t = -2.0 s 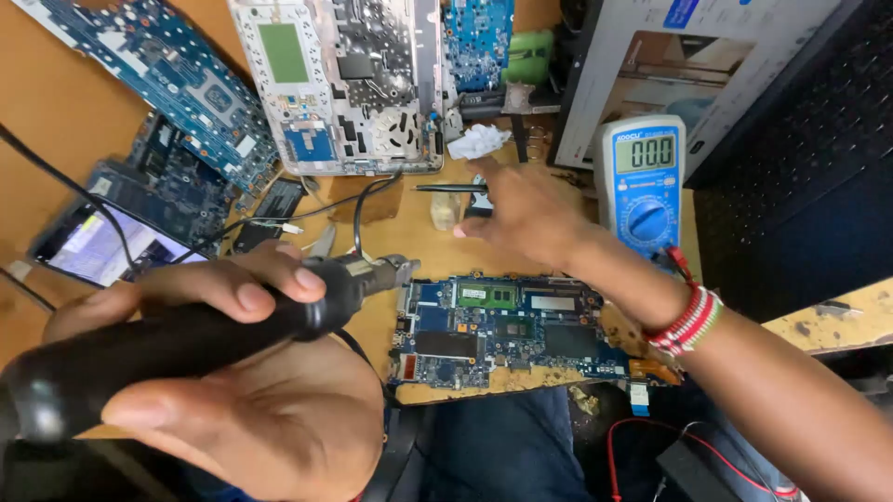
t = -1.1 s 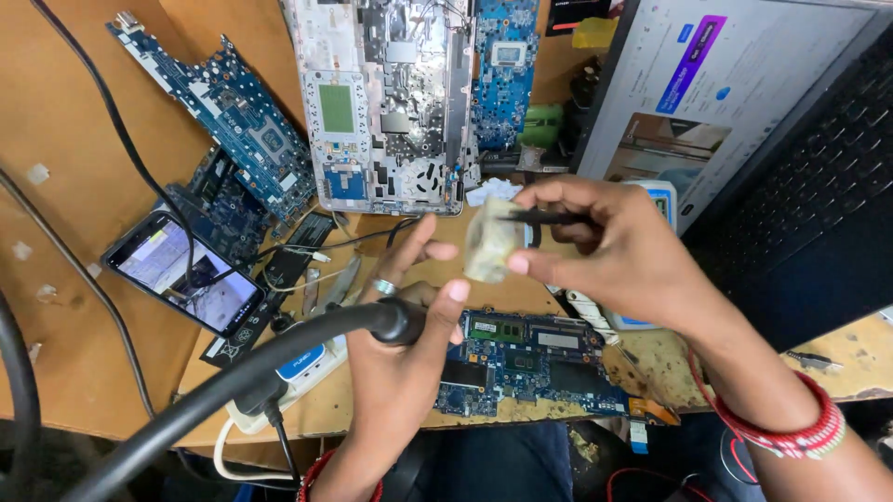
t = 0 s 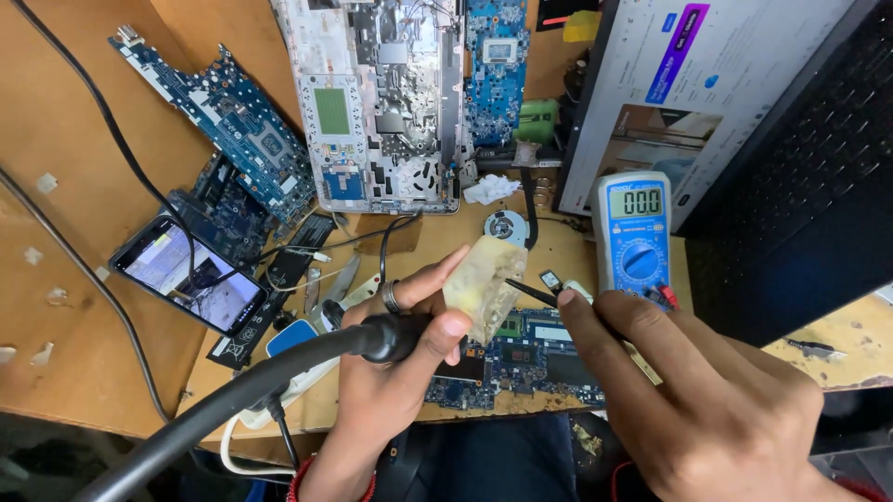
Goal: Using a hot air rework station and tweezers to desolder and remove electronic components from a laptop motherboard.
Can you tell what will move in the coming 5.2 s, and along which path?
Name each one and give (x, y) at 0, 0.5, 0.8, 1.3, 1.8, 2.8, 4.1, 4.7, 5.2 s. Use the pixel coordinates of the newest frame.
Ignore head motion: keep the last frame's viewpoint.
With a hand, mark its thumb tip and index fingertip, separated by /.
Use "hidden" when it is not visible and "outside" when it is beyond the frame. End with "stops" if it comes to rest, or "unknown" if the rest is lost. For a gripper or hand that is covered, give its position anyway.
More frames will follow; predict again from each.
black hot air rework gun: (399, 336) (399, 341) (401, 342) (401, 341) (397, 330) (338, 319) (450, 283) (439, 289) (438, 285)
black tweezers: (555, 303) (555, 311) (569, 321) (568, 325) (593, 319) (489, 207) (552, 374) (546, 370) (543, 370)
small translucent flux container: (484, 286) (487, 295) (490, 299) (492, 300) (480, 287) (463, 232) (455, 220) stops
left hand: (461, 320)/(461, 249) (460, 325)/(466, 259) (460, 329)/(469, 266) (461, 327)/(470, 269) (450, 315)/(454, 255) (362, 278)/(372, 296) (449, 280)/(424, 275) (442, 290)/(420, 281) (443, 282)/(425, 279)
right hand: (604, 344)/(567, 301) (593, 331)/(558, 308) (592, 345)/(557, 319) (599, 349)/(561, 321) (605, 329)/(597, 317) (471, 230)/(469, 211) (582, 389)/(563, 370) (573, 383)/(556, 363) (567, 385)/(550, 365)

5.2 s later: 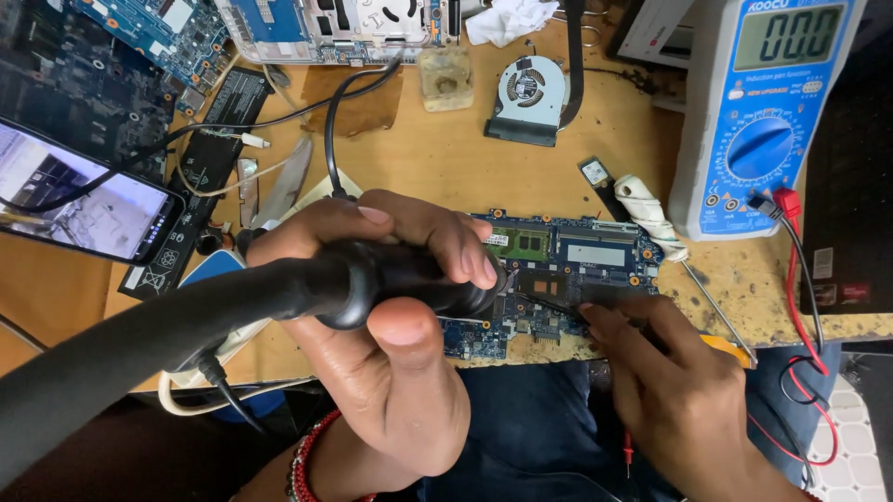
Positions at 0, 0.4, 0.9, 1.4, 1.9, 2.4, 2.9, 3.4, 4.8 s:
black hot air rework gun: (398, 279) (405, 280) (414, 272) (436, 245) (461, 230) (478, 227) (493, 234) (514, 240) (531, 262)
black tweezers: (575, 312) (577, 300) (580, 289) (594, 281) (602, 274) (607, 269) (617, 270) (635, 272) (643, 273)
left hand: (402, 308)/(376, 243) (413, 305)/(383, 242) (424, 295)/(392, 237) (455, 273)/(424, 211) (477, 252)/(462, 196) (496, 254)/(473, 195) (512, 262)/(485, 200) (532, 274)/(508, 211) (559, 302)/(530, 230)
right hand: (608, 333)/(587, 307) (616, 327)/(591, 296) (620, 317)/(595, 286) (636, 300)/(612, 280) (644, 288)/(621, 272) (648, 281)/(622, 264) (654, 286)/(632, 264) (684, 282)/(654, 264) (681, 280)/(664, 269)

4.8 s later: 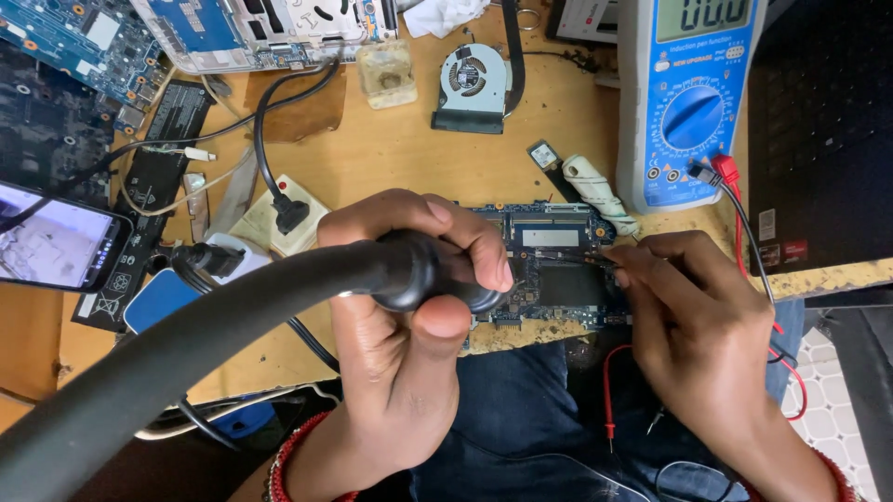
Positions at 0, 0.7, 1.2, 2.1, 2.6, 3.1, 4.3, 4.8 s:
black hot air rework gun: (430, 269) outside outside outside outside outside outside outside
black tweezers: (593, 258) (489, 130) (443, 130) (434, 145) (432, 140) (429, 133) (447, 137) (448, 145)
left hand: (445, 311)/(438, 234) outside/(64, 493) unknown
right hand: (630, 262)/(612, 252) (515, 145)/(495, 120) (473, 133)/(463, 143) (455, 151)/(447, 144) (460, 140)/(462, 161) (457, 130)/(445, 137) (466, 136)/(450, 132) (471, 147)/(454, 150)

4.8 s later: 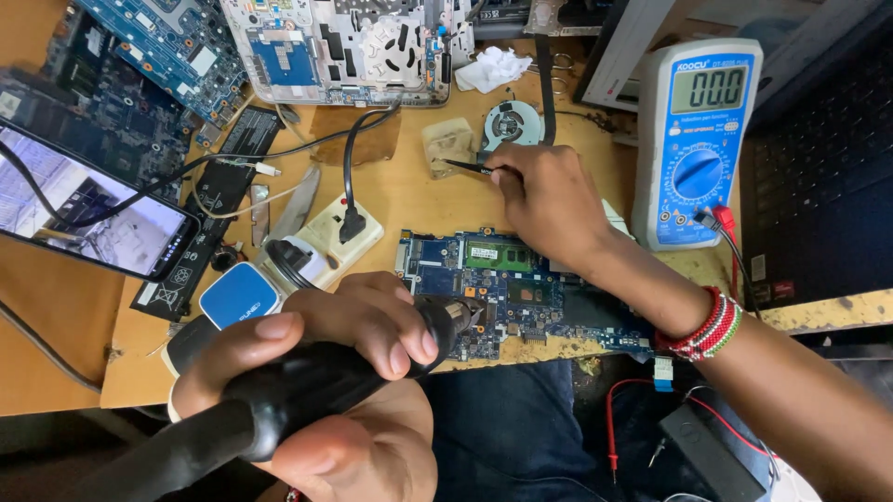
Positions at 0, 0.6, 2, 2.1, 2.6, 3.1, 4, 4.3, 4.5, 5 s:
black hot air rework gun: (328, 381) (413, 251) (473, 256) (473, 254) (465, 257) (471, 259) (479, 255) (435, 291) (550, 225) (582, 195)
black tweezers: (483, 169) (611, 263) (590, 316) (589, 318) (577, 320) (559, 319) (568, 336) (643, 323) (675, 330) (630, 310)
left hand: (293, 457)/(280, 335) (392, 291)/(346, 196) (487, 282)/(437, 237) (485, 280)/(441, 233) (485, 288)/(439, 235) (481, 290)/(440, 233) (494, 282)/(451, 231) (462, 315)/(499, 285) (584, 248)/(552, 155) (607, 232)/(591, 161)
right hand: (503, 172)/(486, 174) (637, 277)/(620, 255) (607, 332)/(599, 314) (601, 333)/(596, 316) (589, 341)/(587, 313) (567, 351)/(561, 321) (573, 356)/(565, 326) (644, 346)/(642, 325) (672, 345)/(672, 318) (634, 320)/(629, 315)

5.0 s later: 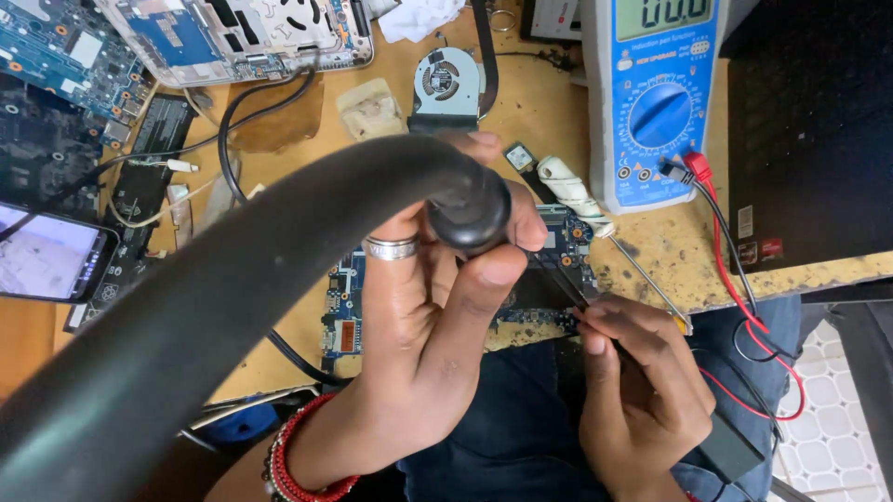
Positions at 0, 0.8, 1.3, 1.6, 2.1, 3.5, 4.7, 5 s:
black hot air rework gun: (470, 212) (442, 241) (424, 246) (415, 249) (426, 255) (460, 256) (408, 250) (411, 252)
black tweezers: (593, 312) (538, 334) (511, 355) (526, 348) (518, 351) (622, 344) (595, 310) (606, 315)
left hand: (501, 264)/(486, 159) (471, 276)/(428, 177) (452, 278)/(428, 184) (440, 286)/(417, 184) (451, 288)/(431, 196) (479, 297)/(475, 196) (437, 291)/(365, 192) (436, 284)/(415, 191)
right hand: (597, 325)/(592, 318) (546, 363)/(541, 347) (497, 375)/(503, 357) (530, 363)/(528, 354) (507, 374)/(512, 356) (630, 351)/(655, 350) (603, 315)/(620, 310) (617, 318)/(635, 323)

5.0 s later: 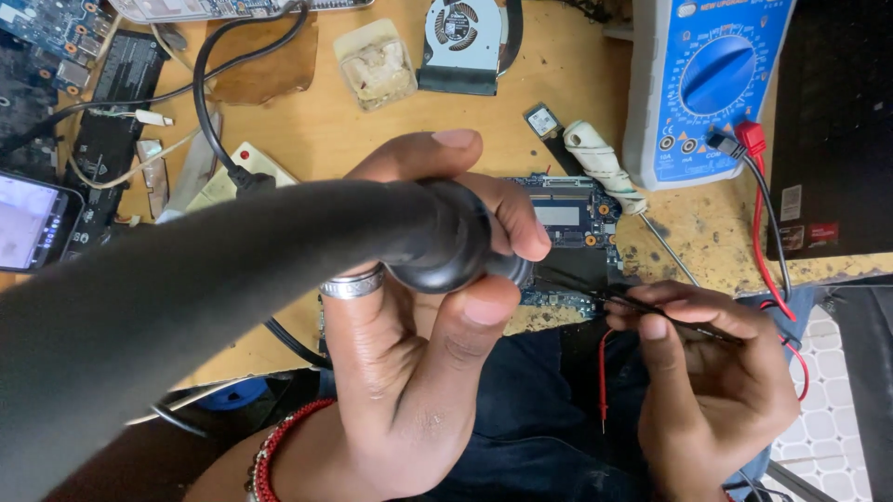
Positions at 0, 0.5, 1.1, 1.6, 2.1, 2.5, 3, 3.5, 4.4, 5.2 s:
black hot air rework gun: (451, 241) (451, 238) (448, 235) (448, 234) (446, 239) (445, 242) (421, 235) (397, 222) (371, 212) (384, 223)
black tweezers: (642, 307) (628, 308) (615, 307) (603, 311) (611, 309) (604, 309) (587, 306) (559, 304) (545, 306) (728, 358)
left hand: (487, 285)/(454, 160) (487, 285)/(450, 157) (485, 283)/(444, 158) (487, 275)/(442, 151) (485, 287)/(441, 149) (485, 287)/(441, 149) (466, 288)/(397, 169) (449, 272)/(365, 175) (433, 262)/(338, 146) (448, 263)/(354, 156)
right hand: (655, 310)/(675, 317) (647, 321)/(685, 334) (635, 320)/(667, 338) (626, 331)/(655, 352) (636, 327)/(669, 344) (624, 326)/(658, 345) (612, 327)/(640, 343) (581, 325)/(604, 342) (565, 332)/(587, 347) (755, 379)/(832, 389)

